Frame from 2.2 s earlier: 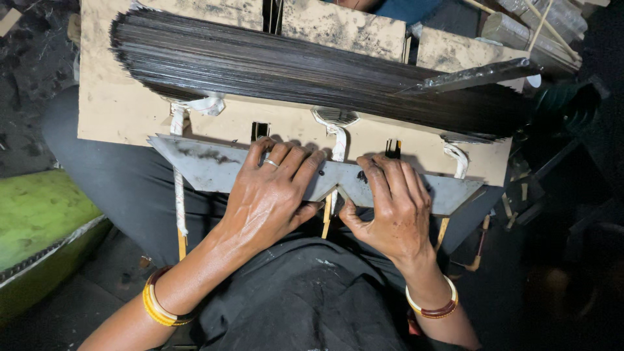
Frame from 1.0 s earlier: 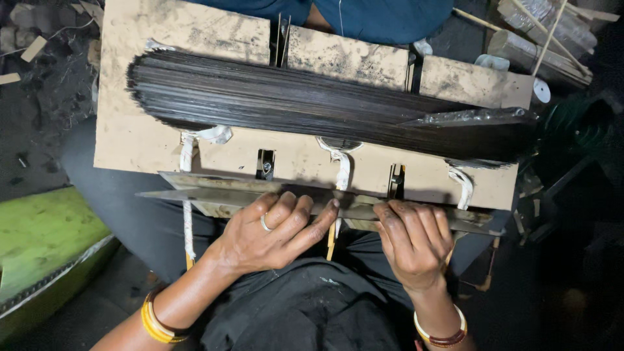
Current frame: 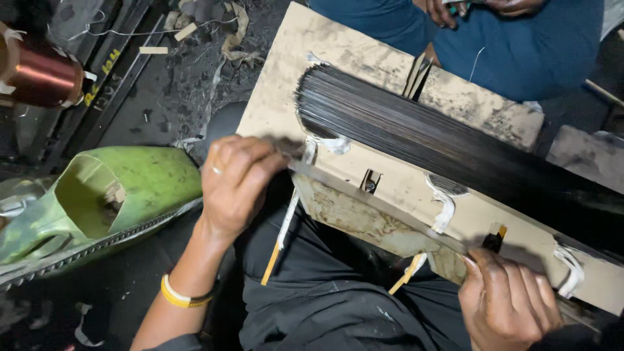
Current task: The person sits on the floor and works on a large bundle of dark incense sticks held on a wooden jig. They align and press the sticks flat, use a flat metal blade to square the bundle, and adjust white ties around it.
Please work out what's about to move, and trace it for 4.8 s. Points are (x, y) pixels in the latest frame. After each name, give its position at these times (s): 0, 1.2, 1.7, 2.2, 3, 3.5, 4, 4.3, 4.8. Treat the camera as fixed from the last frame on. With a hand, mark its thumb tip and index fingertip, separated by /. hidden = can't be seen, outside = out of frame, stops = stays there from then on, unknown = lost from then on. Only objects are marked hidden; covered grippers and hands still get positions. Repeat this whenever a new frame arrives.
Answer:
thin pointed metal strip: (409, 220) (417, 181) (419, 179) (425, 184) (427, 181) (426, 183) (424, 182) (425, 184) (420, 178)
left hand: (280, 170)/(280, 157) (286, 146)/(296, 123) (282, 149)/(292, 122) (281, 150)/(291, 121) (279, 155)/(292, 123) (276, 159)/(286, 122) (276, 154)/(290, 123) (277, 156)/(291, 124) (280, 149)/(290, 121)
right hand: (473, 249)/(480, 247) (480, 226)/(497, 227) (472, 209)/(480, 213) (468, 207)/(481, 211) (473, 211)/(483, 213) (469, 210)/(481, 214) (466, 202)/(478, 209) (469, 209)/(480, 215) (465, 201)/(472, 208)

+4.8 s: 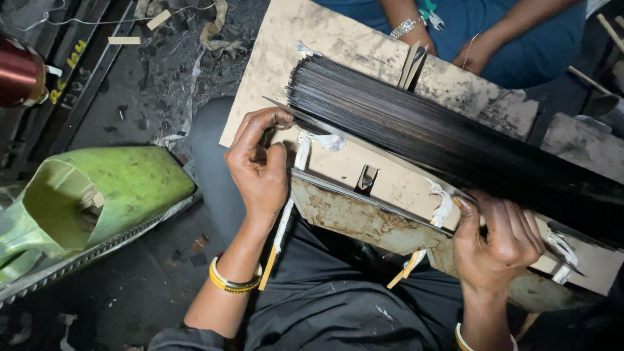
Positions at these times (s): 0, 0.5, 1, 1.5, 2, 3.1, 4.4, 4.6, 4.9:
tape-wrapped flat metal blade: hidden hidden hidden (620, 200) (620, 200) (605, 282) (586, 277) (582, 271) (559, 275)
thin pointed metal strip: (421, 173) (425, 179) (427, 170) (432, 173) (427, 170) (441, 178) stops
left hand: (274, 148)/(284, 117) (272, 152)/(281, 121) (284, 137)/(292, 116) (272, 141)/(270, 133) (380, 172)/(396, 143) (406, 174)/(423, 160) (411, 171)/(426, 159) (412, 172)/(426, 160) (405, 173)/(410, 163)
right hand: (465, 194)/(472, 201) (477, 199)/(481, 197) (464, 200)/(473, 187) (486, 196)/(499, 203) (483, 195)/(499, 202) (557, 247)/(591, 257) (543, 245)/(566, 247) (542, 247)/(554, 241) (534, 268)/(542, 257)

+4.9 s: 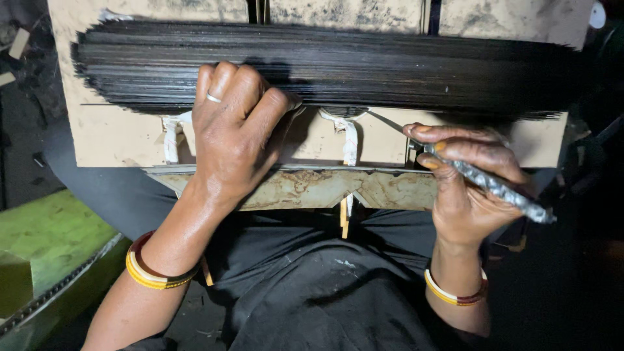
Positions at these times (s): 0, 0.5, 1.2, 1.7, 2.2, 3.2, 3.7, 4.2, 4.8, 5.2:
tape-wrapped flat metal blade: (468, 170) (506, 50) (515, 46) stops
stack of notched metal plates: (349, 183) (349, 183) (349, 183) (349, 183) (351, 183) (349, 179) (354, 178) (357, 178) (360, 173) (359, 173)
left hand: (290, 116)/(283, 104) (261, 126)/(263, 104) (215, 118)/(216, 121) (234, 115)/(235, 116) (322, 207)/(334, 158) (325, 219)/(325, 158) (334, 214)/(323, 162) (340, 213)/(325, 165) (337, 208)/(337, 156) (336, 210)/(337, 151)
right hand: (446, 170)/(455, 154) (451, 67)/(485, 38) (486, 123)/(479, 127) (490, 128)/(479, 123) (371, 205)/(385, 164) (367, 205)/(374, 160) (375, 208)/(381, 163) (377, 206)/(384, 165) (378, 204)/(386, 160) (374, 200)/(385, 154)

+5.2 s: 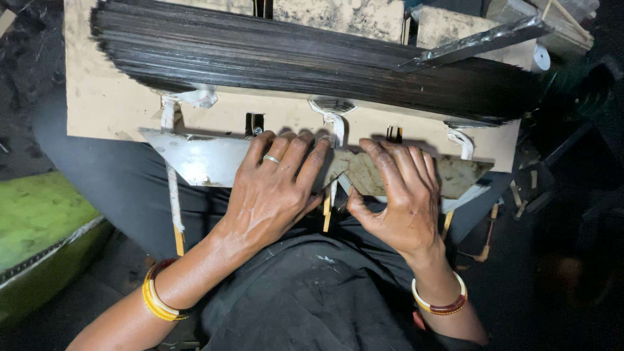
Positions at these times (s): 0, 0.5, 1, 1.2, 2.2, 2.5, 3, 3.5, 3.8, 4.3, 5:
stack of notched metal plates: (341, 163) (343, 169) (343, 180) (335, 184) stops
thin pointed metal strip: hidden hidden (337, 161) (341, 161) (371, 117) (367, 118) (364, 139) (315, 147) (304, 141) (300, 146) (302, 154)
left hand: (318, 197)/(323, 138) (318, 193)/(326, 142) (323, 191)/(332, 159) (318, 206)/(316, 167) (333, 122)/(370, 88) (333, 128)/(371, 92) (328, 146)/(369, 112) (290, 156)/(322, 119) (275, 153)/(309, 118) (272, 156)/(306, 121) (271, 173)/(310, 133)
right hand: (354, 189)/(365, 143) (352, 194)/(369, 157) (392, 169)/(384, 157) (387, 182)/(380, 170) (527, 128)/(530, 122) (523, 126)/(522, 129) (520, 137)/(550, 131) (435, 146)/(493, 120) (428, 148)/(472, 121) (432, 146)/(490, 122) (420, 147)/(482, 121)

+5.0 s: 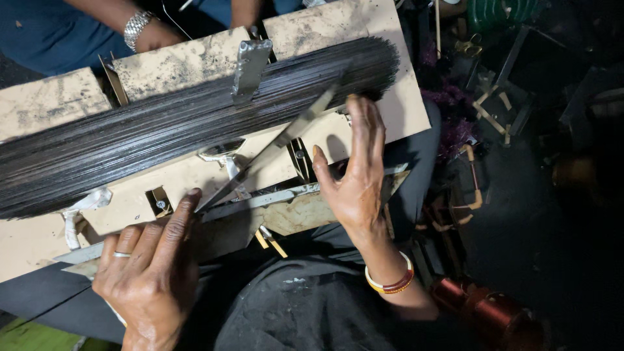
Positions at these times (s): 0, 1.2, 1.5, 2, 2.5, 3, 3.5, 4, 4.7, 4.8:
thin pointed metal strip: (198, 210) (236, 168) (240, 167) (225, 143) (220, 143) (214, 138) (180, 153) (183, 148) stops
left hand: (179, 238)/(190, 191) (240, 164)/(245, 126) (245, 167)/(251, 128) (208, 163)/(198, 149) (189, 164)/(172, 160) (183, 157)/(164, 154) (142, 172)/(132, 159) (123, 187)/(109, 175) (115, 182)/(108, 183) (110, 182)/(103, 185)
right hand: (319, 147)/(355, 102) (419, 83)/(410, 80) (426, 78)/(415, 78) (428, 76)/(422, 81) (418, 72)/(413, 79) (430, 78)/(419, 79) (372, 101)/(366, 64) (335, 107)/(297, 108) (332, 107)/(297, 112) (325, 109)/(293, 112)

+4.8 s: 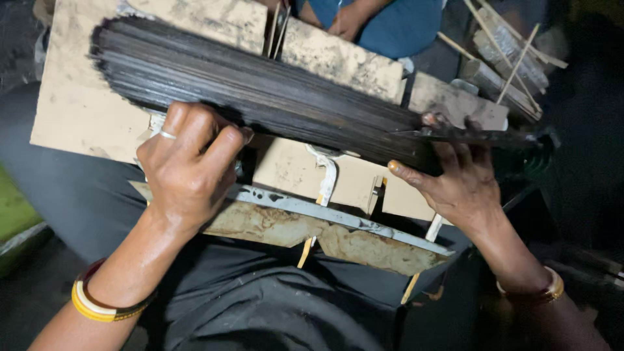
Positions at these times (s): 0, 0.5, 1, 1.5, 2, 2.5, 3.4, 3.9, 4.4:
thin pointed metal strip: (297, 141) (298, 145) (300, 140) (311, 147) (317, 149) (309, 152) (317, 146) hidden hidden
left hand: (238, 135)/(239, 138) (229, 137)/(227, 136) (228, 139)/(225, 139) (221, 150)/(219, 142) (209, 146)/(204, 143) (183, 149)/(170, 157) (219, 145)/(220, 135) (269, 263)/(295, 192) (283, 245)/(302, 196)
right hand: (410, 173)/(388, 161) (409, 182)/(383, 168) (399, 173)/(377, 158) (416, 193)/(416, 178) (413, 196)/(411, 178) (414, 183)/(413, 181) (410, 186)/(408, 179) (315, 265)/(340, 207) (323, 249)/(345, 209)

